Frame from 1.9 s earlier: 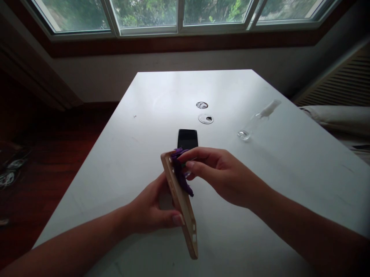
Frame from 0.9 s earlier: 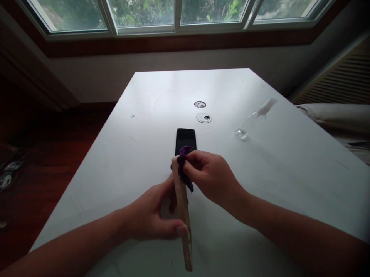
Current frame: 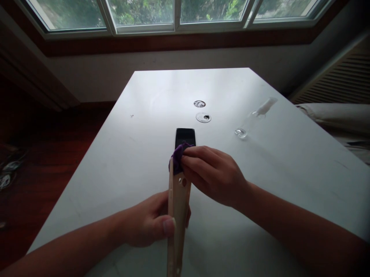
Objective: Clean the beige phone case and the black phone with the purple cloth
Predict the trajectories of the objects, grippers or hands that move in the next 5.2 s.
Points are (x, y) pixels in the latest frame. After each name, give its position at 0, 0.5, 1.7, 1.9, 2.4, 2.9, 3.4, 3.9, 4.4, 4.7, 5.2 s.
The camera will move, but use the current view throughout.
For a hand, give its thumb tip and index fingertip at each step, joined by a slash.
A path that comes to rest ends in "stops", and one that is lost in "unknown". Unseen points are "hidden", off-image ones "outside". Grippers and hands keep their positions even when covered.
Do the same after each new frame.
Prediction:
beige phone case: (179, 214) (186, 209) (185, 206) (187, 214) (177, 213) (157, 191) (155, 166) (160, 167) (167, 169) (167, 169) (185, 194)
purple cloth: (179, 157) (192, 152) (193, 150) (191, 147) (181, 150) (186, 160) (190, 175) (182, 165) (182, 166) (185, 167) (185, 162)
left hand: (180, 226)/(189, 225) (189, 224)/(197, 199) (183, 202)/(196, 203) (182, 203)/(197, 217) (172, 198)/(190, 223) (165, 174)/(183, 198) (174, 193)/(165, 152) (165, 179)/(162, 150) (170, 181)/(177, 169) (176, 177)/(171, 181) (185, 202)/(188, 203)
right hand: (186, 169)/(181, 165) (191, 162)/(193, 163) (195, 162)/(199, 167) (194, 163)/(195, 162) (194, 165)/(183, 156) (194, 161)/(182, 155) (186, 168)/(178, 164) (187, 168)/(177, 162) (185, 167)/(177, 161) (187, 167)/(180, 162) (190, 162)/(186, 158)

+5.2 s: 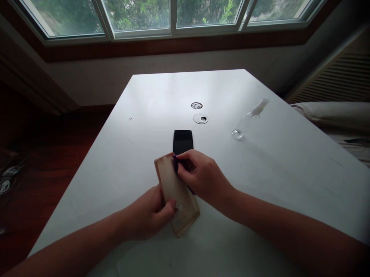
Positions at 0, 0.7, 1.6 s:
beige phone case: (176, 194) (180, 212) (175, 195)
purple cloth: (177, 164) (169, 163) (184, 161)
left hand: (176, 202)/(179, 203) (178, 224)/(177, 219) (173, 192)/(173, 195)
right hand: (181, 164)/(177, 160) (180, 170)/(169, 168) (187, 160)/(182, 156)

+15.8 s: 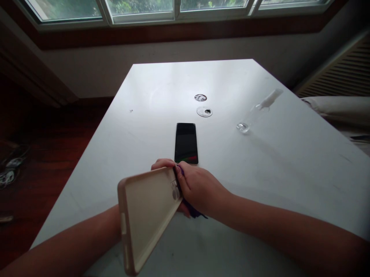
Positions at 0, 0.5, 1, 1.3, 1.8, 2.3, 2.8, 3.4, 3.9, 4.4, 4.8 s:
beige phone case: (152, 209) (159, 209) (175, 230) (172, 231) (167, 230) (166, 236) (164, 243) (161, 236) (159, 241) (154, 231) (138, 196)
purple cloth: (191, 205) (197, 169) (183, 172) (181, 172) (185, 176) (183, 178) (182, 179) (187, 178) (181, 179) (192, 168) (181, 162)
right hand: (175, 168)/(179, 179) (186, 161)/(193, 166) (190, 177)/(190, 176) (186, 176)/(189, 176) (185, 176)/(190, 177) (183, 179)/(189, 180) (184, 181)/(185, 181) (182, 180)/(184, 178) (184, 183)/(184, 180) (181, 153)/(186, 150) (178, 156)/(175, 148)

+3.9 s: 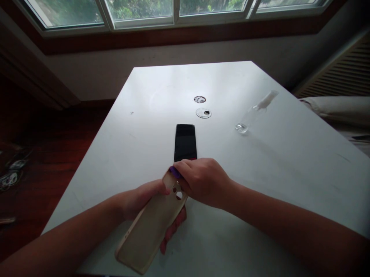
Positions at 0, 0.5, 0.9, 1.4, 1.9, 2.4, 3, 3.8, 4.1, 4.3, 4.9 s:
beige phone case: (155, 219) (151, 213) (137, 183) (156, 176) (156, 180) (155, 176) (157, 183) (156, 178) (157, 178) (159, 181) (153, 174)
purple cloth: (176, 172) (185, 161) (174, 155) (177, 163) (179, 172) (176, 169) (181, 168) (180, 171) (180, 169) (183, 174) (179, 173)
left hand: (170, 188)/(177, 225) (161, 179)/(175, 210) (134, 172)/(151, 150) (164, 186)/(155, 143) (169, 196)/(158, 144) (169, 192)/(155, 141) (170, 201)/(163, 149) (173, 196)/(160, 144) (171, 197)/(159, 146) (172, 196)/(160, 146) (166, 185)/(158, 143)
right hand: (178, 175)/(179, 173) (175, 148)/(180, 146) (171, 150)/(170, 144) (170, 153)/(165, 152) (163, 163)/(165, 156) (158, 185)/(165, 155) (165, 168)/(166, 153) (165, 168)/(173, 150) (166, 172)/(169, 150) (165, 175)/(168, 153) (163, 180)/(174, 146)

